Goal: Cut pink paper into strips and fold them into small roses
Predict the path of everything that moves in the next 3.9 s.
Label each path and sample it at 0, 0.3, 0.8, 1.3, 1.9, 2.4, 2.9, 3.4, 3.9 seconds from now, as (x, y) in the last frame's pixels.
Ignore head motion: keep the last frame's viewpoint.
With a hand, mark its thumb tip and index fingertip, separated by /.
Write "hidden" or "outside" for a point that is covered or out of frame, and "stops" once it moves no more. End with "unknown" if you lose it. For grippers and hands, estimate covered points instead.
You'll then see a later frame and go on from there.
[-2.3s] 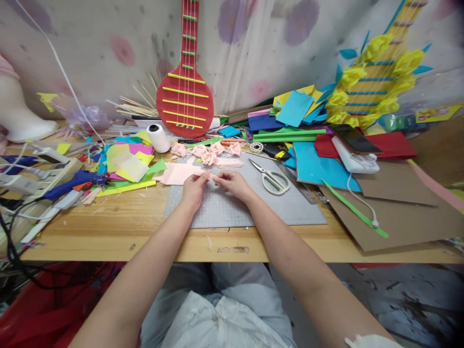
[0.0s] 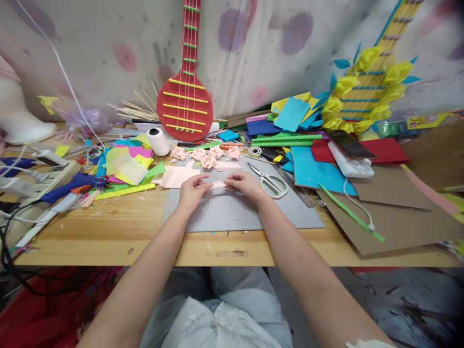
folded pink paper strip: (216, 185) (218, 183) (226, 168) stops
left hand: (215, 184)/(210, 176) (210, 181)/(205, 174) (195, 176)/(193, 170) (194, 184)/(188, 174) (187, 182)/(187, 173) (187, 180)/(186, 169) (165, 170)/(162, 167) (156, 170)/(153, 168) (167, 172)/(166, 168)
right hand: (223, 182)/(225, 185) (227, 180)/(228, 182) (238, 169)/(239, 170) (240, 165)/(245, 162) (232, 173)/(231, 172) (217, 184)/(214, 180) (194, 189)/(195, 185) (199, 179)/(193, 177) (198, 182)/(195, 179)

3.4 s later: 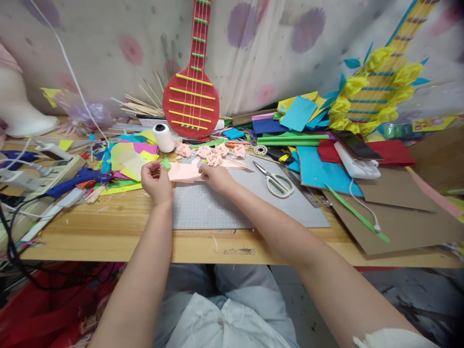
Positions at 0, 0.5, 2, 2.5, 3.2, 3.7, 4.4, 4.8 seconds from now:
thin pink paper sheet: (184, 172) (187, 172) (188, 175) (191, 176) (223, 180) stops
stack of pink paper sheets: (184, 177) (185, 178) (185, 180) (183, 178) (178, 170) stops
left hand: (162, 167)/(159, 164) (173, 169)/(172, 165) (170, 171)/(169, 163) (176, 173)/(168, 168) (160, 172)/(153, 163) (204, 196)/(221, 183) (213, 183)/(209, 173) (211, 182)/(206, 170)
right hand: (205, 176)/(199, 174) (204, 180)/(201, 176) (201, 184)/(208, 181) (200, 181)/(208, 178) (234, 185)/(237, 182) (236, 184)/(238, 184) (235, 181)/(236, 174) (241, 181)/(240, 171)

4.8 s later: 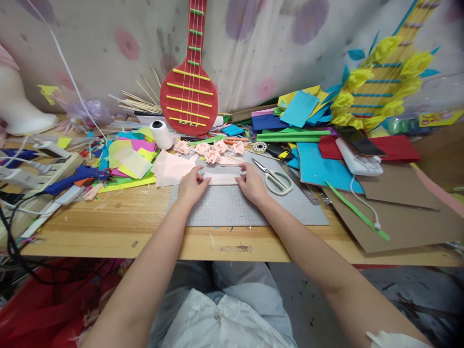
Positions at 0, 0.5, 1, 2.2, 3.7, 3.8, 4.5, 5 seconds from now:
thin pink paper sheet: (221, 179) (223, 179) (222, 178) (221, 178) (219, 178) (219, 178) (218, 165) (219, 170)
left hand: (209, 179)/(203, 167) (208, 175)/(201, 164) (207, 174)/(203, 173) (218, 182)/(212, 175) (216, 178)/(216, 179) (211, 174)/(212, 173) (212, 175)/(206, 157) (204, 178)/(205, 160)
right hand: (238, 178)/(238, 168) (239, 176)/(237, 172) (238, 174)/(237, 174) (231, 180)/(232, 174) (227, 183)/(222, 180) (227, 182)/(224, 184) (231, 178)/(223, 175) (224, 185)/(222, 185)

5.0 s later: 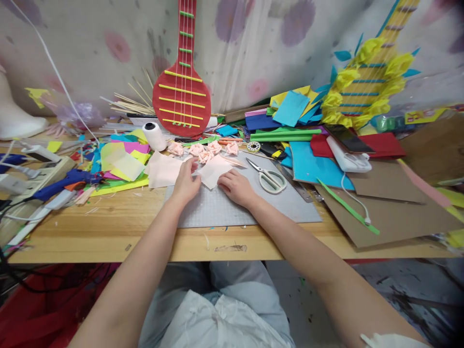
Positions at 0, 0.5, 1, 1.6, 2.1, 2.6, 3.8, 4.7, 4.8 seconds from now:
left hand: (199, 179)/(200, 161) (209, 184)/(207, 185) (204, 183)/(205, 185) (208, 182)/(204, 185) (208, 183)/(208, 182) (210, 183)/(209, 182) (203, 184)/(210, 182) (212, 189)/(221, 177) (212, 189)/(223, 177)
right hand: (219, 186)/(217, 186) (214, 188)/(214, 185) (216, 182)/(216, 183) (215, 180)/(216, 182) (216, 180)/(216, 178) (218, 181)/(216, 177) (218, 182)/(218, 174) (225, 175)/(230, 163) (226, 173)/(229, 161)

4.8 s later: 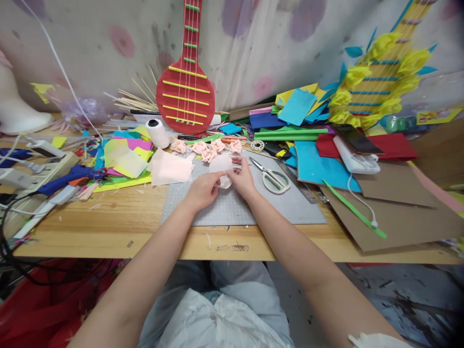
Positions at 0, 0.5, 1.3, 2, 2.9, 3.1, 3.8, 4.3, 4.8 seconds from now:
left hand: (214, 188)/(225, 175) (217, 182)/(226, 168) (220, 177)/(215, 158) (221, 178)/(213, 159) (221, 178)/(219, 177) (222, 178)/(219, 178) (213, 179)/(220, 178) (210, 179)/(219, 177) (208, 166)/(203, 153)
right hand: (228, 172)/(231, 159) (231, 172)/(228, 163) (228, 182)/(222, 169) (229, 182)/(222, 169) (228, 178)/(221, 169) (227, 180)/(221, 170) (228, 182)/(219, 171) (229, 182)/(216, 172) (221, 186)/(218, 172)

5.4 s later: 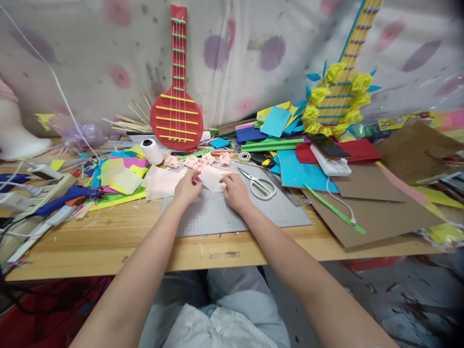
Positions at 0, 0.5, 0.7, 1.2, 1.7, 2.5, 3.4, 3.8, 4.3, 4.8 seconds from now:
thin pink paper sheet: (212, 179) (214, 182) (216, 185) (205, 185) (209, 184) (205, 186) stops
left hand: (199, 184)/(202, 174) (210, 192)/(211, 186) (216, 187)/(209, 186) (202, 194)/(208, 187) (202, 190)/(206, 178) (201, 192)/(200, 194) stops
right hand: (228, 188)/(218, 183) (228, 186)/(221, 183) (228, 186)/(220, 180) (210, 201)/(201, 190) (210, 194)/(207, 194) (212, 190)/(209, 185) (212, 190)/(211, 190) (211, 189)/(210, 187) (209, 190)/(211, 191) (209, 190)/(211, 190)

